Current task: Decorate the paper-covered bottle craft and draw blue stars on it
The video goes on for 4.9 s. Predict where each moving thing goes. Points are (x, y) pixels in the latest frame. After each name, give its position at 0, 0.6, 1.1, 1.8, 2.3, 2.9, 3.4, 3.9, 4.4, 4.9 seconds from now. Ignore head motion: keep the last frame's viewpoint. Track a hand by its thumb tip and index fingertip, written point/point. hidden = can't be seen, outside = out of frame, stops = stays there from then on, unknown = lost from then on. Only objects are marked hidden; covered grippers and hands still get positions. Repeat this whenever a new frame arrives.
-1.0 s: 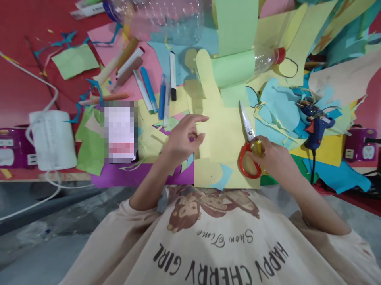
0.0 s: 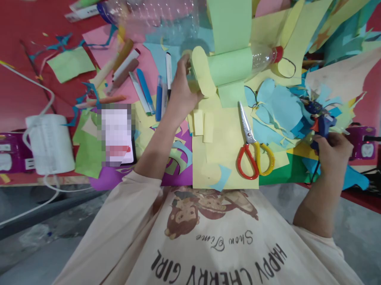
dark blue hot glue gun: (321, 123) (322, 118) (285, 124) (318, 119) (279, 132) (342, 118) (301, 127) (328, 122) (346, 127) (267, 115)
green paper-covered bottle craft: (233, 66) (233, 67) (233, 67) (233, 67) (233, 67) (233, 67) (236, 68) (234, 81) (232, 93) (230, 94)
clump of light blue paper scraps: (279, 108) (278, 112) (255, 97) (277, 110) (261, 101) (279, 106) (279, 106) (279, 106) (279, 106) hidden
thin light blue paper strip: hidden hidden hidden hidden (242, 123) (222, 144) stops
left hand: (210, 94)/(195, 52) (228, 117)/(233, 114) (257, 128)/(260, 122) (205, 117)/(208, 128) (245, 119)/(240, 129) (217, 165)/(230, 150) (217, 85)/(202, 53) unknown
right hand: (313, 138)/(319, 137) (313, 138)/(314, 133) (284, 140)/(281, 136) (309, 139)/(308, 136) (283, 144)/(278, 144) (329, 137)/(325, 134) (292, 139)/(281, 137) (311, 134)/(301, 132) (325, 139)/(315, 139) (255, 127)/(255, 135)

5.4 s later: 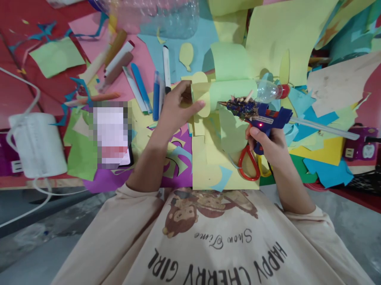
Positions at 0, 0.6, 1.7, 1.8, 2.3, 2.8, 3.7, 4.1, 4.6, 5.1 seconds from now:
dark blue hot glue gun: (263, 118) (271, 117) (289, 119) (290, 119) (287, 120) (285, 120) (323, 118) (310, 126) stops
green paper-covered bottle craft: (233, 93) (233, 93) (234, 93) (234, 93) (234, 92) (233, 93) (228, 86) (223, 82) (223, 83) (226, 84)
left hand: (204, 105)/(200, 90) (203, 105)/(199, 91) (204, 103)/(199, 90) (204, 103)/(199, 90) (204, 103)/(198, 92) (204, 104)/(198, 91) (198, 94)/(192, 79) (190, 90)/(186, 75) (192, 94)/(187, 75) (196, 95)/(190, 77)
right hand: (248, 127)/(251, 138) (254, 126)/(259, 141) (271, 128)/(275, 143) (272, 128)/(277, 143) (268, 128)/(273, 142) (267, 129)/(270, 141) (311, 132)/(308, 126) (311, 127)/(322, 142) (212, 157)/(206, 153) (214, 158)/(205, 159)

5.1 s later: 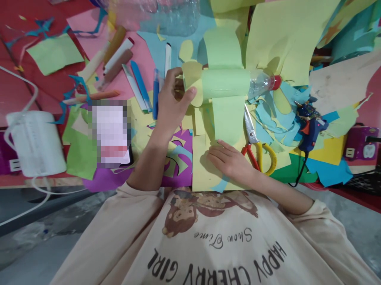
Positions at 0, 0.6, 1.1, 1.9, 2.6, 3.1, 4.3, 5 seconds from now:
green paper-covered bottle craft: (227, 82) (227, 84) (228, 83) (226, 82) (224, 84) (225, 83) (219, 89) (219, 89)
yellow paper strip: hidden (211, 151) (221, 136) (225, 81) (225, 84) (228, 85) (216, 93) (218, 94)
left hand: (196, 94)/(190, 75) (192, 95)/(185, 73) (199, 111)/(202, 104) (198, 101)/(205, 90) (208, 109)/(209, 91) (207, 105)/(208, 91) (204, 91)/(181, 51) (208, 90)/(187, 61)
right hand: (214, 158)/(205, 158) (211, 165)/(206, 163) (234, 128)/(231, 128) (239, 74)/(247, 72) (241, 76)/(244, 80) (248, 77)/(246, 74) (215, 92)/(227, 77) (228, 91)/(226, 72)

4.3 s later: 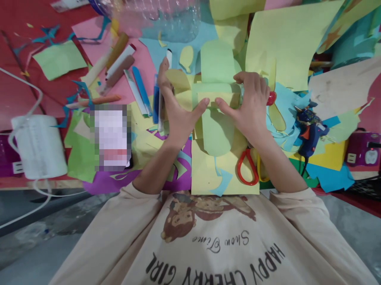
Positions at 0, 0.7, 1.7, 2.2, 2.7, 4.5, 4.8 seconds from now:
red and yellow handled scissors: (249, 158) (249, 158) (249, 158) (249, 158) (249, 158) (283, 143) (276, 134)
green paper-covered bottle craft: (218, 95) (218, 95) (219, 95) (218, 94) (218, 96) (218, 80) (218, 80)
yellow paper strip: (215, 99) (217, 99) (218, 100) (215, 101) (217, 102) (219, 85) (219, 85)
blue marker pen: (156, 101) (156, 101) (156, 101) (156, 101) (156, 101) (137, 94) (190, 121)
clear marker cap: hidden hidden hidden hidden hidden (123, 50) (167, 111)
left hand: (203, 97)/(181, 58) (207, 95)/(187, 67) (200, 95)/(174, 58) (212, 101)/(186, 69) (199, 101)/(179, 70) (134, 85)/(129, 66) (186, 118)/(171, 114)
right hand: (214, 97)/(226, 82) (227, 96)/(225, 77) (236, 93)/(234, 82) (219, 98)/(231, 74) (239, 101)/(238, 75) (277, 154)/(282, 139) (270, 139)/(275, 125)

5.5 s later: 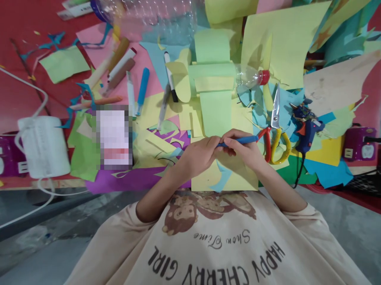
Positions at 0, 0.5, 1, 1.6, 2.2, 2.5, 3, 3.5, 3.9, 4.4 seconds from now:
green paper-covered bottle craft: (214, 78) (214, 78) (214, 78) (214, 83) (215, 86) (214, 86) (216, 87) stops
blue marker pen: (238, 141) (252, 107) (244, 111) (242, 116) (243, 112) (243, 113) (253, 104) (242, 115) (235, 125) (270, 104)
left hand: (223, 147)/(216, 151) (159, 111)/(163, 100) (210, 116)/(208, 102) (217, 128)/(213, 104) (216, 132)/(214, 107) (215, 132)/(214, 106) (215, 134)/(214, 108) (214, 136)/(213, 111) (213, 134)/(213, 109) (212, 133)/(211, 109)
right hand: (221, 138)/(223, 146) (238, 99)/(237, 110) (234, 105)/(231, 112) (227, 115)/(229, 121) (232, 108)/(227, 113) (233, 108)/(228, 113) (251, 90)/(234, 102) (237, 106)/(226, 119) (228, 119)/(215, 126) (259, 95)/(249, 107)

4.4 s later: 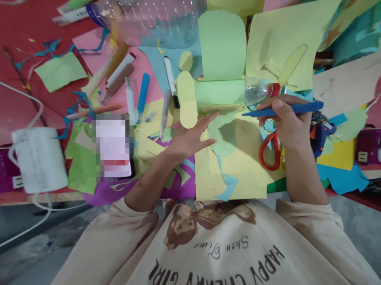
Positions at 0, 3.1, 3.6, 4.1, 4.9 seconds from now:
blue marker pen: (283, 109) (249, 121) (253, 118) (255, 117) (268, 108)
right hand: (271, 99)/(259, 111) (236, 125)/(239, 128) (242, 121)/(249, 124) (243, 122)/(249, 124) (255, 100)/(247, 109)

